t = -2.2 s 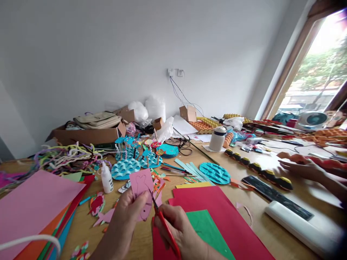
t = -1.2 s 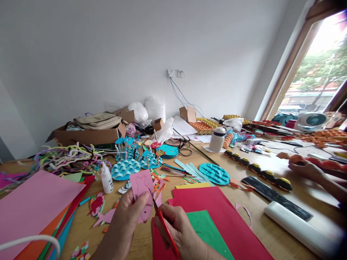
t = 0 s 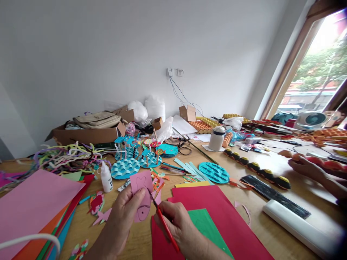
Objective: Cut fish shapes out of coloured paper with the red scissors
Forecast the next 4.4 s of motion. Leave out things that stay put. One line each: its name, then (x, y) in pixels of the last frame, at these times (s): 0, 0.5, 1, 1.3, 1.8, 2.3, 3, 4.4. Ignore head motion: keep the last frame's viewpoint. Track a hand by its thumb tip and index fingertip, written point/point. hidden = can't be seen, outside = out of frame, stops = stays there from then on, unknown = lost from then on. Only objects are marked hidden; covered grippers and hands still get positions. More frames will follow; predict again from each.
pink paper piece with fish outline: (142, 196) (143, 198) (143, 197) (143, 198) (144, 199) (143, 198) (144, 199) (147, 202)
right hand: (151, 213)/(167, 225) (151, 215)/(166, 225) (151, 215)/(167, 225) (153, 217)/(165, 228) (153, 216)/(167, 226) (153, 217)/(164, 226) (154, 217)/(165, 226) (149, 215)/(158, 230)

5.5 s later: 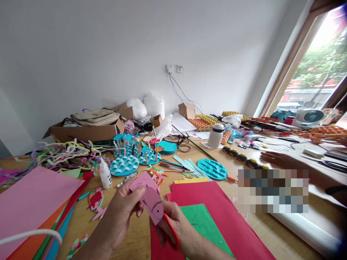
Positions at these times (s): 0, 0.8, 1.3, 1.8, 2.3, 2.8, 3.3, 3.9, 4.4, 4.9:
pink paper piece with fish outline: (149, 197) (149, 197) (151, 196) (151, 196) (152, 195) (152, 196) (153, 198) (153, 202) (151, 205) (149, 209)
left hand: (149, 187)/(143, 191) (149, 186)/(145, 189) (151, 186)/(146, 189) (150, 186)/(146, 190) (151, 186)/(150, 191) (150, 186)/(148, 192) (152, 188)/(149, 193) (150, 187)/(149, 190) (150, 187)/(149, 194) (149, 189)/(147, 195)
right hand: (149, 210)/(142, 226) (150, 210)/(143, 228) (151, 209)/(152, 226) (152, 208)/(153, 226) (151, 208)/(145, 227) (147, 211)/(153, 227) (149, 210)/(146, 229) (149, 211)/(142, 223) (152, 211)/(140, 225) (151, 211)/(151, 229)

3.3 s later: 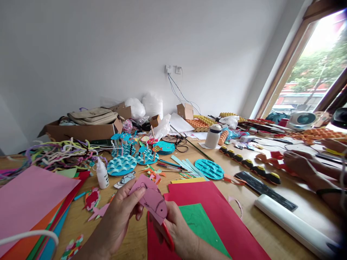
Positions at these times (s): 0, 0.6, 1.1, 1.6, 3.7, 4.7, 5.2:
red scissors: (164, 229) (165, 230) (164, 227) (163, 224) (156, 178) (162, 178) (164, 176)
pink paper piece with fish outline: (150, 198) (150, 202) (148, 205) (146, 208) hidden (136, 180) (136, 184)
right hand: (147, 209)/(142, 229) (146, 211)/(139, 223) (149, 211)/(137, 225) (148, 211)/(148, 228) (147, 190)/(152, 181) (153, 181)/(158, 177) (151, 177)/(158, 176)

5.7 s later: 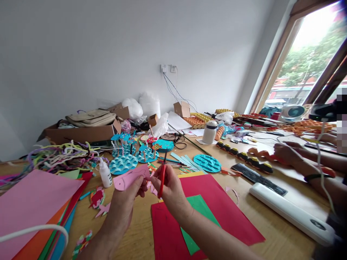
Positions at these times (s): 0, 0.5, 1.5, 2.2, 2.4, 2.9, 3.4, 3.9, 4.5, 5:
red scissors: (163, 175) (154, 210) (171, 190) (168, 178) (161, 179) (161, 206) (161, 205) (165, 203) stops
pink paper piece with fish outline: (132, 178) (127, 178) (130, 180) (146, 192) (143, 194) (136, 189) (139, 192) (143, 195) stops
left hand: (145, 175)/(145, 178) (142, 175)/(140, 174) (143, 175)/(139, 174) (149, 180)/(150, 176) (156, 187)/(157, 184) (145, 175)/(149, 177) (148, 177)/(151, 177) (151, 180)/(155, 178) (152, 181)/(154, 183) (152, 182)/(153, 185)
right hand: (151, 179)/(158, 178) (147, 206)/(150, 217) (155, 192)/(161, 189) (161, 182)/(163, 178) (156, 186)/(158, 183) (155, 205)/(164, 214) (156, 204)/(163, 214) (159, 204)/(165, 213) (155, 201)/(164, 214) (155, 200)/(163, 215)

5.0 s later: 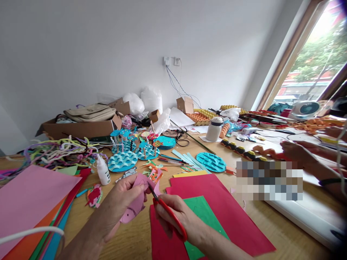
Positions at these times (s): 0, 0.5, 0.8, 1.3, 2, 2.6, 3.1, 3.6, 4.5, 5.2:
red scissors: (164, 207) (164, 206) (164, 206) (164, 206) (163, 210) (164, 215) (163, 218) (163, 217) (162, 221) (161, 221)
pink paper piece with fish outline: (136, 199) (136, 199) (136, 199) (136, 200) (130, 202) (126, 202) (123, 206) (123, 208) stops
left hand: (150, 183)/(151, 187) (151, 183)/(153, 185) (151, 183)/(153, 184) (151, 183)/(153, 184) (147, 187)/(150, 190) (141, 192)/(143, 198) (142, 196)/(134, 205) (143, 198)/(141, 206) (139, 200)/(135, 209) (139, 198)/(140, 206)
right hand: (152, 204)/(162, 220) (151, 207)/(162, 220) (152, 207)/(162, 218) (153, 207)/(162, 219) (152, 210)/(167, 222) (154, 217)/(168, 224) (154, 218)/(169, 224) (156, 220)/(170, 223) (154, 221)/(168, 227) (153, 221)/(167, 228)

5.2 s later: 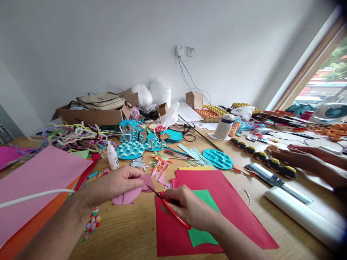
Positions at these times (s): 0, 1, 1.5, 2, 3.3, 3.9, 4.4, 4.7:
red scissors: (168, 206) (172, 196) (173, 197) (173, 197) (172, 198) stops
pink paper piece with fish outline: (132, 191) (145, 184) (150, 188) (152, 189) (154, 190) (154, 191) (154, 192) (152, 193)
left hand: (148, 183)/(148, 190) (155, 169)/(157, 171) (161, 172)/(161, 175) (163, 172)/(164, 173) (165, 173)/(163, 175) (165, 176)/(164, 177) (164, 174)/(162, 181) (163, 175)/(163, 180)
right hand: (160, 206)/(173, 213) (163, 191)/(164, 207) (163, 191)/(165, 208) (163, 190)/(164, 208) (162, 189)/(164, 205) (160, 189)/(166, 207) stops

